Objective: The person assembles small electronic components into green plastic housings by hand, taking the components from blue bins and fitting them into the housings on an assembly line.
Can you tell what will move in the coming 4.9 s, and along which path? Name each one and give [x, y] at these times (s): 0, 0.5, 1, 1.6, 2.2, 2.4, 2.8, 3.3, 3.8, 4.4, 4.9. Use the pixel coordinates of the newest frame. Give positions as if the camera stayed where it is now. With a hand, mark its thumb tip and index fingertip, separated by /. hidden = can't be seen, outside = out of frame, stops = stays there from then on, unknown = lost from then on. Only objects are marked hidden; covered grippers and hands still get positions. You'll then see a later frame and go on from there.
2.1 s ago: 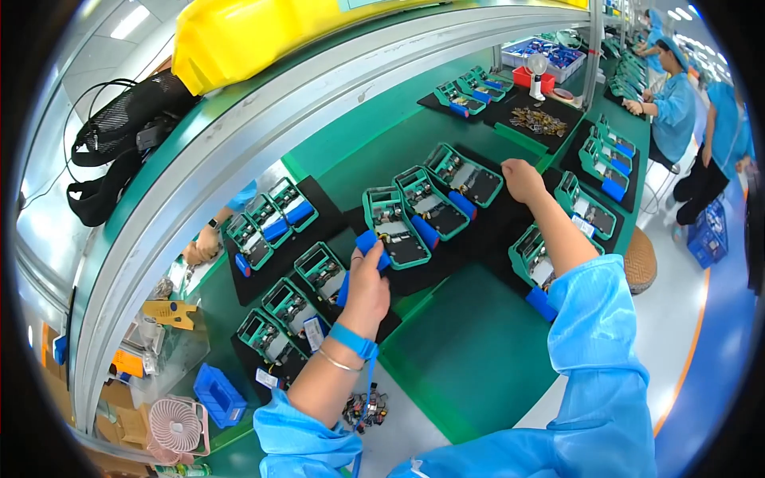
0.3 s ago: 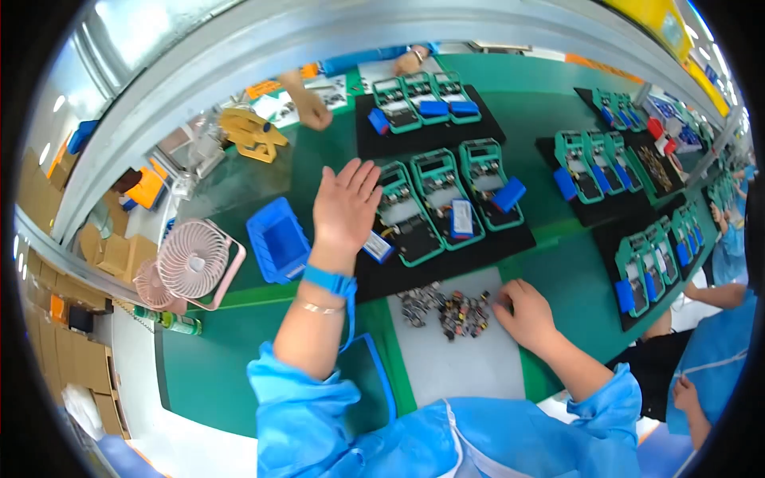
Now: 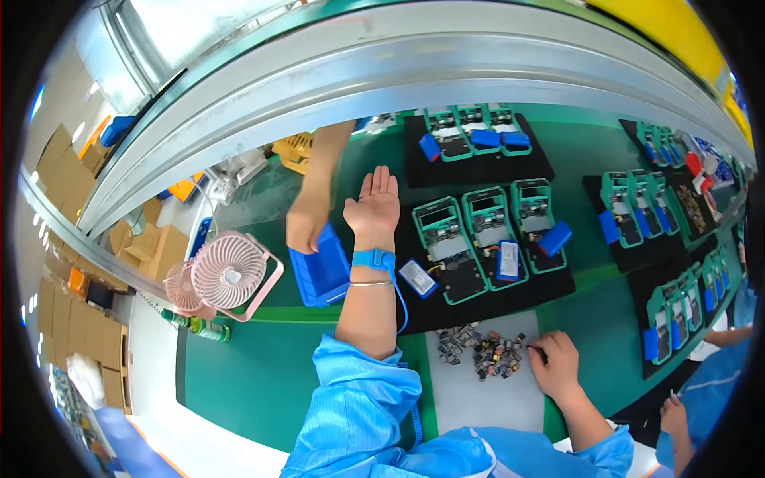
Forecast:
handful of small metal components: hidden hidden hidden [427, 246] [449, 326] [455, 351] stops
left hand: [344, 195]/[372, 173] [444, 238]/[452, 226] [384, 188]/[406, 163] [414, 213]/[429, 220] [487, 360]/[483, 351] [477, 310]/[478, 283] [475, 298]/[476, 273] [481, 295]/[480, 270] [481, 296]/[479, 270] [440, 302]/[443, 277] [521, 275]/[525, 244]
right hand: [532, 352]/[535, 348] [538, 356]/[530, 347] [539, 357]/[531, 348] [537, 354]/[536, 349] [541, 289]/[541, 285] [501, 257]/[502, 251] [470, 241]/[469, 239] [475, 245]/[473, 242] [469, 232]/[465, 227] [525, 338]/[524, 332] [525, 346]/[527, 343]

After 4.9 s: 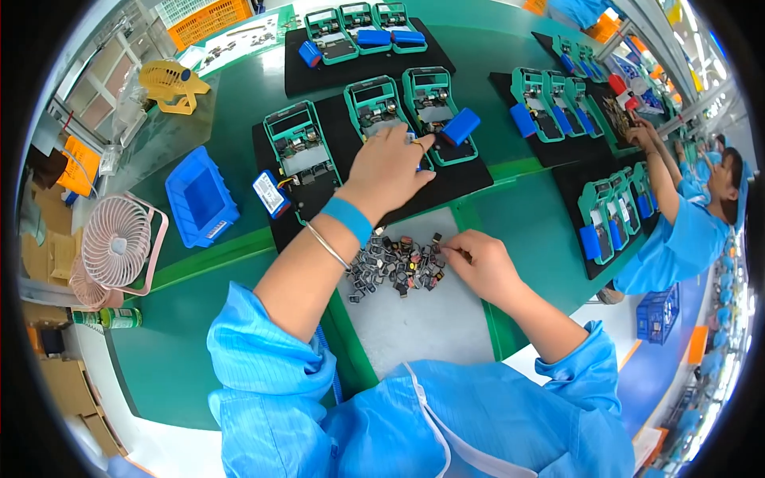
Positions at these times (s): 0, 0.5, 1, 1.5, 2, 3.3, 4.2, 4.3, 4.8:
blue battery pack with white label: [421, 155] [370, 169] hidden hidden hidden [352, 172] stops
blue battery pack with white label: [460, 127] [460, 127] [460, 127] [460, 127] [460, 127] [471, 118] [428, 124] [423, 125] [399, 129]
left hand: [429, 174]/[429, 139] [381, 187]/[366, 144] [397, 197]/[391, 155] [401, 200]/[390, 157] [402, 200]/[388, 157] [476, 133]/[474, 102] [425, 145]/[415, 136] [426, 151]/[416, 140] [443, 177]/[437, 141]
right hand: [448, 254]/[449, 250] [468, 263]/[470, 259] [474, 252]/[472, 249] [405, 144]/[404, 139] [400, 133]/[393, 126] [466, 253]/[459, 247] [429, 260]/[425, 256] [432, 262]/[429, 259] [477, 138]/[476, 132]

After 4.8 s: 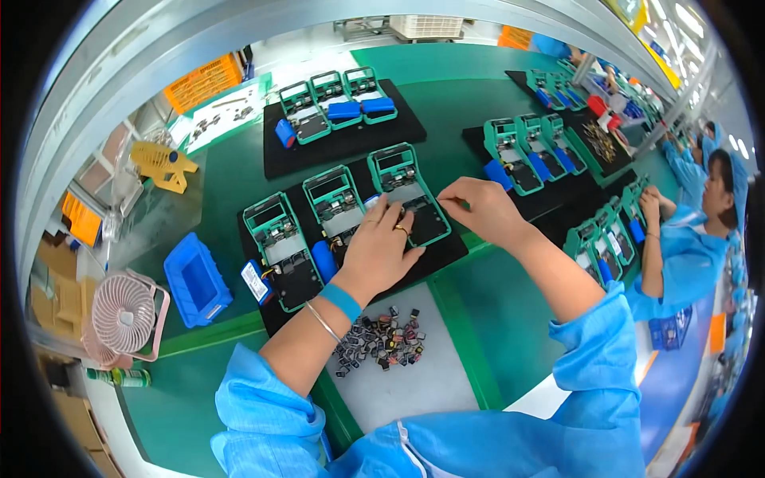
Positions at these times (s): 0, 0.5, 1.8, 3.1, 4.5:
black foam tray with three green housings: [339, 117] [339, 117] [339, 117] [331, 138] [399, 204]
blue battery pack with white label: [286, 133] [286, 133] [286, 133] [277, 147] [336, 244]
blue battery pack with white label: [343, 110] [343, 110] [343, 110] [334, 123] [430, 207]
blue battery pack with white label: [378, 105] [378, 105] [378, 105] [369, 114] [473, 196]
left hand: [418, 250]/[409, 214] [421, 249]/[412, 212] [264, 263]/[246, 241] [255, 161]/[250, 166] [325, 280]/[306, 260]
right hand: [446, 208]/[445, 202] [421, 194]/[420, 191] [492, 291]/[495, 269] [399, 119]/[402, 119] [462, 260]/[461, 253]

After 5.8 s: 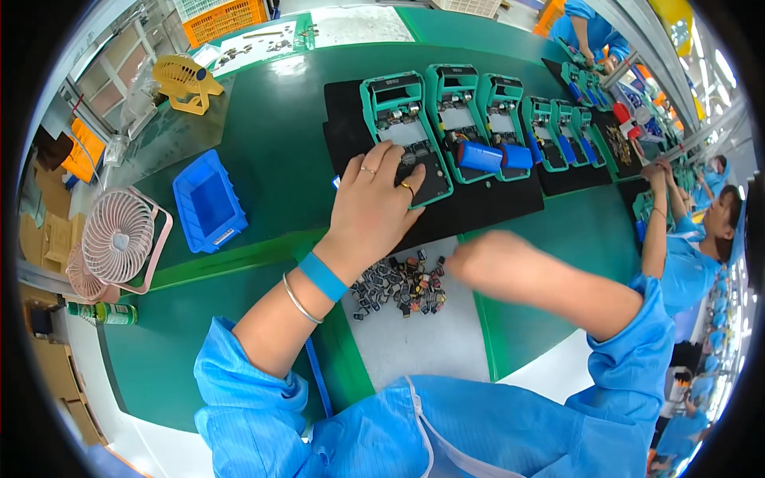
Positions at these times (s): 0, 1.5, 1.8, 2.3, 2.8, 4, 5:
left hand: [414, 208]/[420, 172] [415, 206]/[419, 170] [414, 206]/[421, 170] [391, 203]/[404, 165] [481, 179]/[489, 138] [453, 153]/[447, 140] [454, 169]/[451, 133]
right hand: [468, 269]/[466, 261] [422, 160]/[426, 151] [434, 283]/[435, 274] [468, 277]/[463, 271] [458, 287]/[456, 281] [474, 129]/[476, 126] [474, 118]/[475, 111]

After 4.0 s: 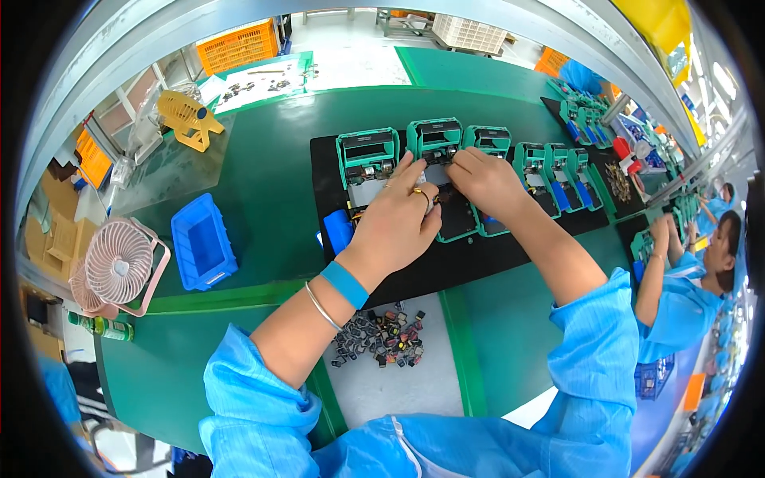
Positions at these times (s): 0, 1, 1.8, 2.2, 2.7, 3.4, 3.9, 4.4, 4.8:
blue battery pack with white label: [502, 211] [502, 211] [502, 211] [502, 211] [511, 209] [481, 182] [478, 182] stops
left hand: [435, 210]/[430, 195] [437, 224]/[435, 188] [475, 240]/[482, 190] [459, 235]/[474, 194] [493, 229]/[501, 192] [468, 204]/[484, 181] stops
right hand: [461, 181]/[462, 179] [461, 170]/[462, 163] [424, 358]/[420, 347] [442, 338]/[445, 333] [440, 345]/[441, 339] [506, 193]/[511, 190] [501, 186]/[505, 184] [503, 178]/[506, 175] [497, 176]/[504, 166]

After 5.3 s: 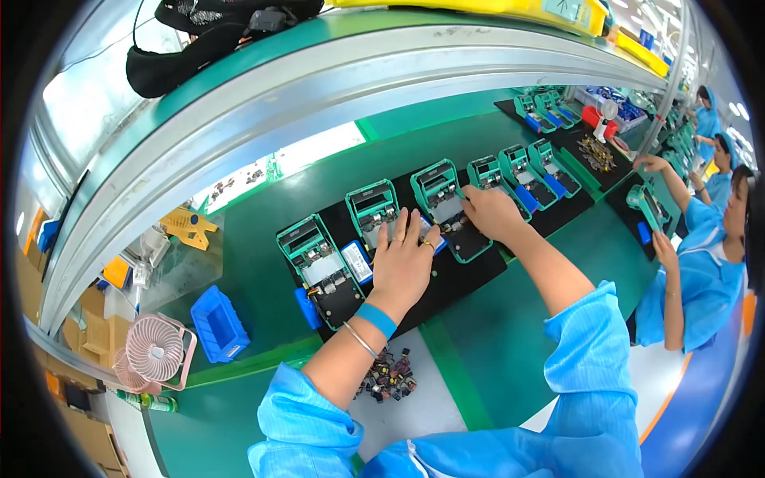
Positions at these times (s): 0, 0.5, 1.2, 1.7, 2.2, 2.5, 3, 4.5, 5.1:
black foam tray with three green housings: hidden hidden [347, 260] [347, 260] [347, 260] [347, 260] [347, 260] [374, 272] [541, 318]
black foam tray with three green housings: [385, 245] [390, 250] [519, 316] [532, 310] [473, 294] [473, 294] [473, 294] hidden hidden
blue battery pack with white label: hidden hidden [320, 276] [320, 276] [320, 276] [320, 276] [320, 276] [353, 295] [534, 337]
blue battery pack with white label: hidden hidden [374, 235] [374, 235] [374, 235] [374, 235] [374, 235] [400, 247] [570, 296]
blue battery pack with white label: [307, 308] [309, 309] [411, 373] [484, 358] [439, 347] [439, 347] hidden hidden hidden
blue battery pack with white label: [357, 263] [368, 264] [479, 326] hidden hidden hidden hidden hidden hidden
blue battery pack with white label: [430, 235] [425, 235] [547, 305] hidden hidden hidden hidden hidden hidden
left hand: [427, 248]/[433, 229] [305, 296]/[299, 286] [406, 366]/[419, 347] [499, 360]/[495, 342] [349, 416]/[342, 370] [338, 439]/[332, 392] [317, 412]/[319, 377] [282, 318]/[284, 304] [480, 366]/[466, 340]
right hand: [464, 202]/[471, 198] [473, 195]/[474, 205] [599, 254]/[599, 266] [546, 313]/[545, 297] [366, 365]/[356, 354] [367, 362]/[357, 351] [368, 364]/[362, 355] [478, 245]/[482, 253] [623, 295]/[618, 308]

